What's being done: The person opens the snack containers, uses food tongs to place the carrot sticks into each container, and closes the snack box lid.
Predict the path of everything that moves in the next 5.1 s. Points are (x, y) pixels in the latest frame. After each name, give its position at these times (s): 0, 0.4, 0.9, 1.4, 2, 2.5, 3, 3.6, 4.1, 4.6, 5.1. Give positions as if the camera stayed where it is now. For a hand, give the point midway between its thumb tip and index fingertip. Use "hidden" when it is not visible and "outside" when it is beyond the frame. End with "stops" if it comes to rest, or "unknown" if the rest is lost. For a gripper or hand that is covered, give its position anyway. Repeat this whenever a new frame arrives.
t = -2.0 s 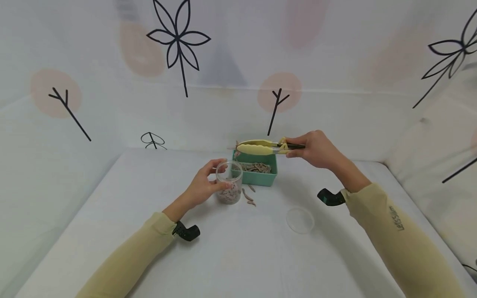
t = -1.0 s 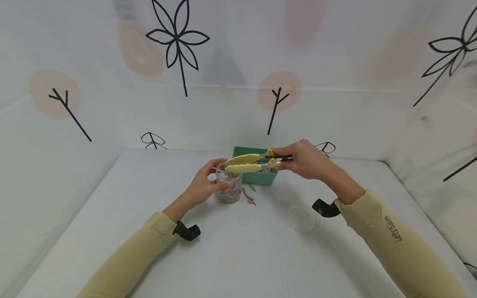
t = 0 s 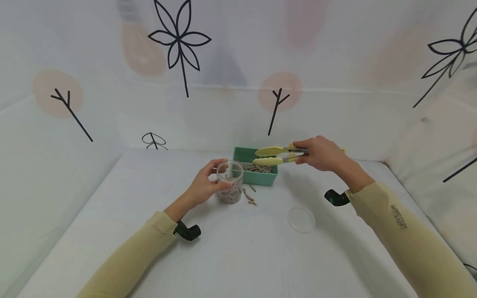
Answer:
yellow food tongs: (291, 154) (285, 156) (277, 160) (273, 161) (280, 155) (283, 150) (284, 148) (268, 156) (267, 164) (268, 164) (284, 152)
bunch of brownish snack sticks: hidden hidden hidden (244, 163) (247, 155) (249, 148) (249, 144) (226, 154) (225, 165) hidden hidden
right hand: (301, 154) (294, 157) (289, 164) (284, 163) (291, 157) (296, 152) (297, 150) (282, 157) (281, 166) (282, 164) (295, 154)

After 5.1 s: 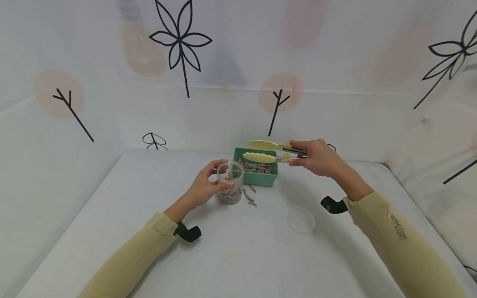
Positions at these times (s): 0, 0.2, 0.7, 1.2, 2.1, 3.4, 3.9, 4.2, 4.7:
yellow food tongs: (284, 153) (282, 157) (272, 160) (269, 161) (274, 160) (283, 146) (268, 150) (264, 157) (267, 161)
bunch of brownish snack sticks: hidden hidden hidden hidden (244, 161) (247, 146) (227, 152) (224, 159) (227, 164)
right hand: (296, 154) (294, 157) (281, 161) (279, 161) (287, 158) (298, 145) (282, 148) (277, 155) (281, 159)

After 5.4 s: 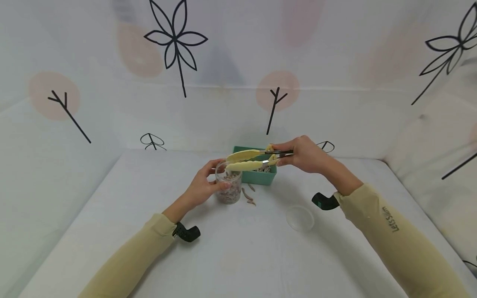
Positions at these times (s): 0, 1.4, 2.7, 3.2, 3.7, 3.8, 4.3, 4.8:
yellow food tongs: (268, 157) (264, 158) (273, 152) (275, 147) (263, 157) (262, 161) (262, 162) (271, 152)
bunch of brownish snack sticks: hidden hidden (242, 155) (238, 149) (223, 162) (222, 165) (223, 169) hidden
right hand: (281, 156) (271, 158) (286, 151) (288, 146) (277, 156) (275, 158) (274, 159) (284, 152)

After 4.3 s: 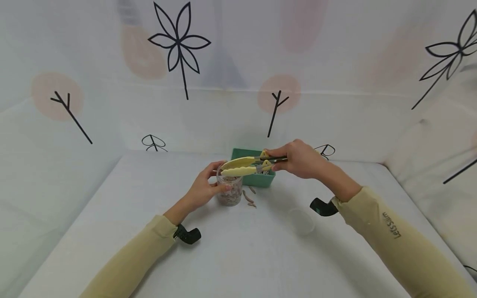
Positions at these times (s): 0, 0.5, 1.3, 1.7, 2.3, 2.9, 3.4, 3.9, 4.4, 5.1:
yellow food tongs: (264, 164) (273, 155) (284, 157) (278, 160) (269, 164) (277, 154) (277, 146) (266, 160) (266, 164) (283, 155)
right hand: (276, 161) (285, 154) (293, 158) (288, 163) (279, 164) (289, 155) (291, 147) (280, 160) (280, 163) (292, 156)

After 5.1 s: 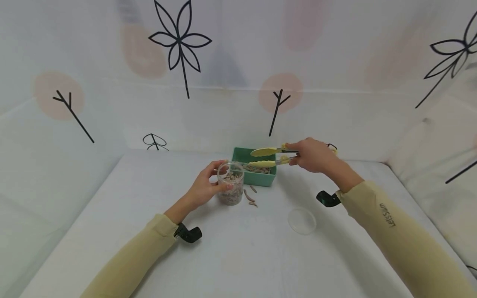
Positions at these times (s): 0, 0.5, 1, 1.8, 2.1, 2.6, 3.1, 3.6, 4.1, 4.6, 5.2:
yellow food tongs: (285, 155) (273, 161) (265, 162) (272, 157) (277, 151) (274, 144) (267, 161) (267, 162) (286, 158) (325, 177) (335, 192)
bunch of brownish snack sticks: hidden hidden hidden (242, 156) (244, 149) (235, 142) (228, 162) (229, 169) hidden hidden hidden
right hand: (294, 155) (281, 161) (274, 162) (285, 157) (289, 152) (287, 144) (281, 159) (281, 161) (299, 160) (337, 180) (345, 195)

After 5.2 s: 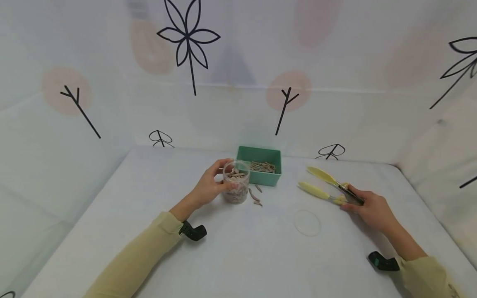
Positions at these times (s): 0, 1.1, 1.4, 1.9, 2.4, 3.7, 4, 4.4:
clear plastic snack jar: (236, 182) (236, 182) (236, 182) (236, 182) (237, 183) (249, 194) stops
clear round plastic lid: (307, 223) (307, 223) (307, 223) (304, 221) (302, 220) (268, 189) (265, 193) (265, 196)
left hand: (241, 172) (242, 172) (242, 172) (241, 173) (242, 176) (264, 196) stops
right hand: (353, 197) (344, 193) (320, 208) (310, 220) (304, 223) (270, 187) (270, 190) (270, 193)

